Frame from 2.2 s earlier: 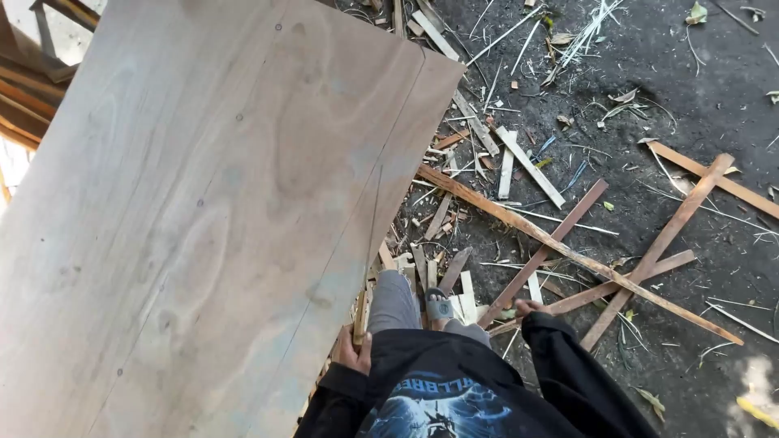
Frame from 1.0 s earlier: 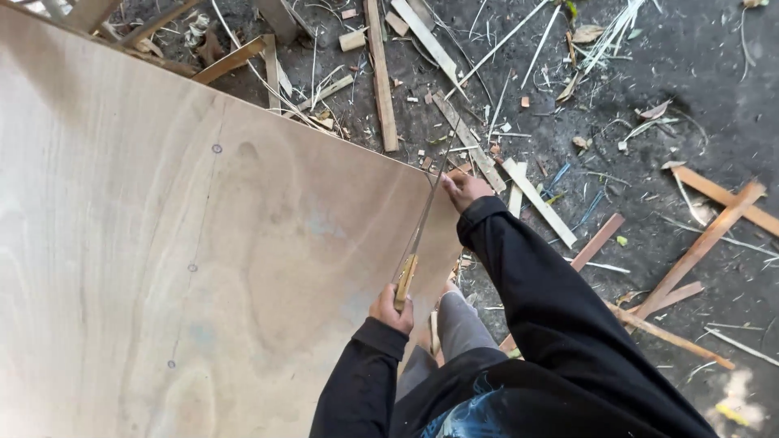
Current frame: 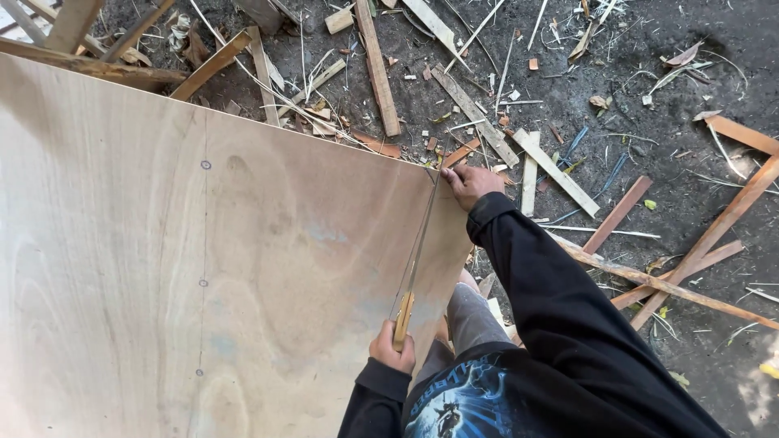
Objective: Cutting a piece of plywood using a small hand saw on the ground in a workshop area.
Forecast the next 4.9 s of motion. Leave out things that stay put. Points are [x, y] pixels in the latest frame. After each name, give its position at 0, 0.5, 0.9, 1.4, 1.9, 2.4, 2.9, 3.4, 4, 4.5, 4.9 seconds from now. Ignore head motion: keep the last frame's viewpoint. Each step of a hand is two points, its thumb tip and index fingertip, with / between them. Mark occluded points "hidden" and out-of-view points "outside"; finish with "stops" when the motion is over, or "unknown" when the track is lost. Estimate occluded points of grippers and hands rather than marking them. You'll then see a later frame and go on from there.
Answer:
hand saw with wooden handle: [416, 262] [416, 273] [422, 242] [415, 263] [411, 272] [409, 280] [412, 282] [412, 270] [431, 211] [429, 214] [418, 234]
left hand: [409, 334]/[404, 332] [408, 350]/[403, 348] [414, 321]/[401, 296] [405, 342]/[401, 331] [405, 353]/[392, 334] [398, 368]/[394, 358] [406, 366]/[390, 344] [402, 350]/[397, 341] [426, 273]/[412, 252] [423, 278]/[414, 261] [411, 298]/[397, 276]

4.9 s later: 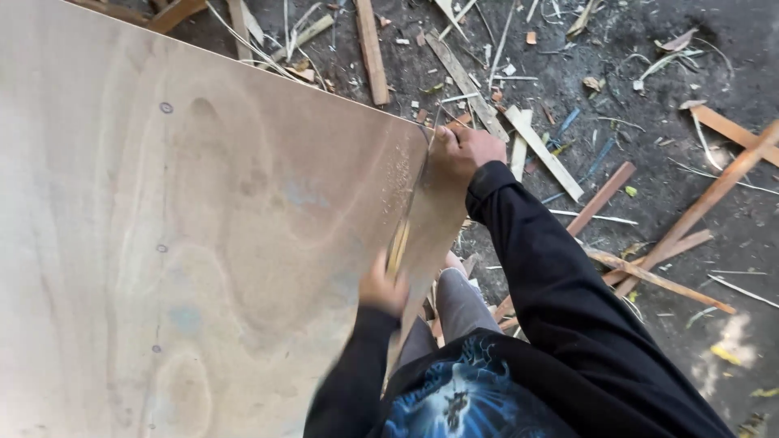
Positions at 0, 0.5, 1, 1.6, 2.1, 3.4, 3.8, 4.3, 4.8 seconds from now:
hand saw with wooden handle: [410, 204] [416, 199] [406, 211] [420, 200] [389, 257] [411, 204] [410, 210] [406, 222] [405, 221]
left hand: [400, 271]/[386, 248] [403, 271]/[395, 257] [392, 281]/[387, 269] [406, 261]/[401, 254] [373, 338]/[369, 324] [403, 263]/[395, 242] [400, 267]/[393, 248] [398, 276]/[392, 260] [394, 278]/[389, 269]
right hand: [442, 131]/[447, 141] [446, 129]/[447, 135] [428, 133]/[444, 146] [439, 138]/[455, 130] [434, 202]/[447, 198] [431, 197]/[441, 202] [434, 193]/[446, 198] [434, 199]/[449, 203] [440, 204]/[453, 200]

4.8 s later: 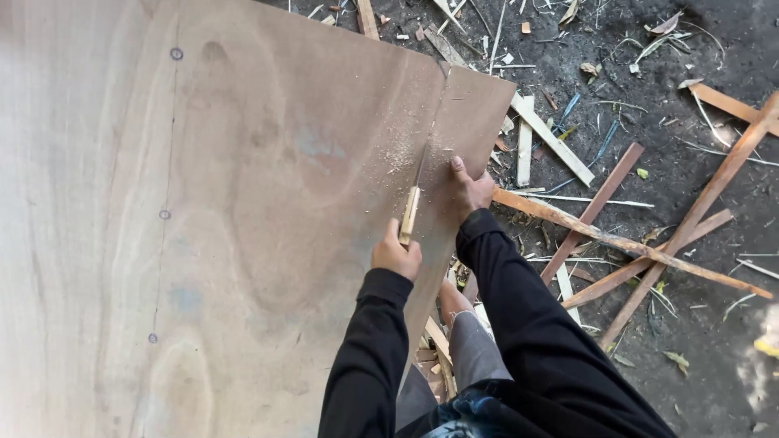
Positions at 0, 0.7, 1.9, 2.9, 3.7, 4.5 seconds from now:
hand saw with wooden handle: [417, 183] [388, 283] [400, 231] [381, 310] [398, 242] [375, 327]
left hand: [408, 245]/[403, 236] [378, 367]/[374, 357] [393, 288]/[387, 277] [373, 393]/[365, 374] [394, 296]/[384, 278] [370, 407]/[357, 386]
right hand: [455, 157]/[466, 162] [452, 157]/[464, 162] [451, 156]/[463, 161] [428, 205]/[450, 209] stops

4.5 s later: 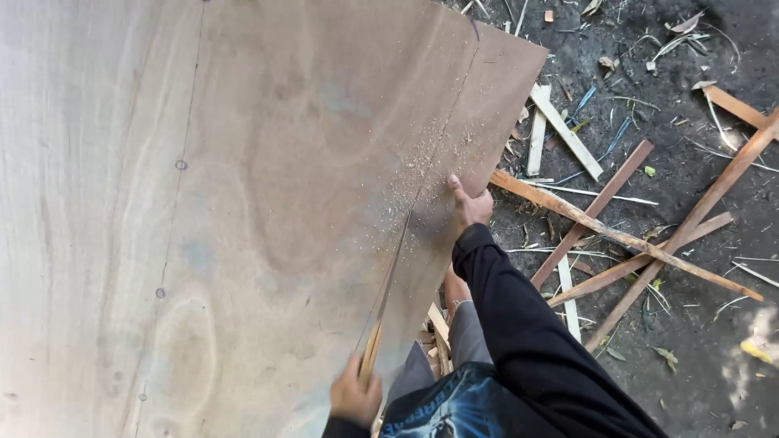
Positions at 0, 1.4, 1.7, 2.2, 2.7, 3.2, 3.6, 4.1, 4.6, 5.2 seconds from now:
hand saw with wooden handle: [386, 298] [386, 288] [385, 297] [373, 330] [376, 321] [371, 339] [385, 290] [368, 340] [370, 335] [378, 304]
left hand: [378, 375]/[365, 355] [370, 363]/[367, 338] [368, 383]/[368, 359] [358, 417]/[355, 398] [361, 395]/[360, 373] [356, 416]/[354, 397] [375, 341]/[373, 333] [353, 413]/[349, 392] [358, 405]/[354, 385] [367, 358]/[366, 346]
right hand: [449, 173]/[467, 182] [427, 239]/[438, 239] [429, 239]/[440, 238] [429, 239]/[441, 238] [427, 239]/[439, 239] [429, 239]/[441, 240] [428, 238]/[447, 238] [416, 256]/[431, 259] [418, 265]/[432, 262] [420, 264]/[435, 263]

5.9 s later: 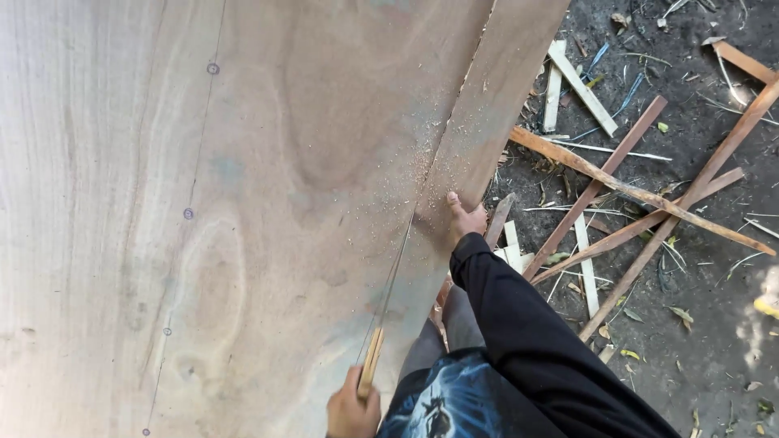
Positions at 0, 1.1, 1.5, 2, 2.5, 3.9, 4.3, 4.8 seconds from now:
hand saw with wooden handle: [386, 308] [389, 288] [377, 323] [401, 249] [377, 325] [376, 331] [380, 308] [380, 321]
left hand: [376, 388]/[373, 372] [378, 354]/[375, 340] [361, 404]/[361, 391] [399, 295]/[392, 283] [368, 402]/[364, 390] [365, 406]/[359, 390] [372, 372]/[366, 353] [370, 387]/[364, 370]
right hand: [450, 193]/[465, 199] [453, 192]/[468, 200] [448, 193]/[464, 202] [428, 237]/[452, 235] [425, 248]/[436, 249] [430, 248]/[443, 251] [433, 247]/[443, 239] [436, 244]/[455, 244]

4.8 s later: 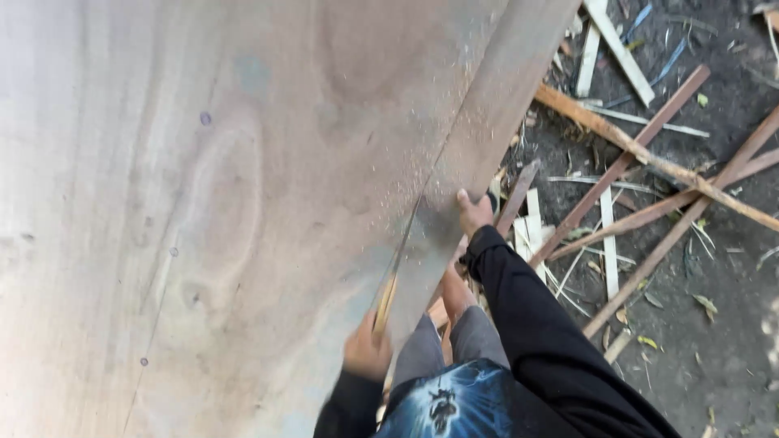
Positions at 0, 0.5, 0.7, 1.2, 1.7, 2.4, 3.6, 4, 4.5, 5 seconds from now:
hand saw with wooden handle: [397, 265] [419, 216] [418, 213] [379, 305] [381, 310] [398, 254] [370, 333] [388, 282] [364, 349] [364, 353]
left hand: [385, 332]/[378, 314] [411, 266]/[405, 254] [410, 260]/[406, 249] [363, 383]/[360, 372] [364, 384]/[362, 375] [389, 298]/[385, 291] [355, 404]/[351, 389] [378, 329]/[374, 315] [351, 424]/[345, 410] [351, 427]/[345, 408]
right hand: [461, 186]/[479, 191] [457, 183]/[486, 187] [439, 223]/[461, 222] [441, 229]/[455, 230] [441, 234]/[461, 238] [440, 233]/[458, 235] [443, 232]/[462, 231] [426, 244]/[446, 240] [409, 283]/[415, 276] [411, 284]/[422, 282]

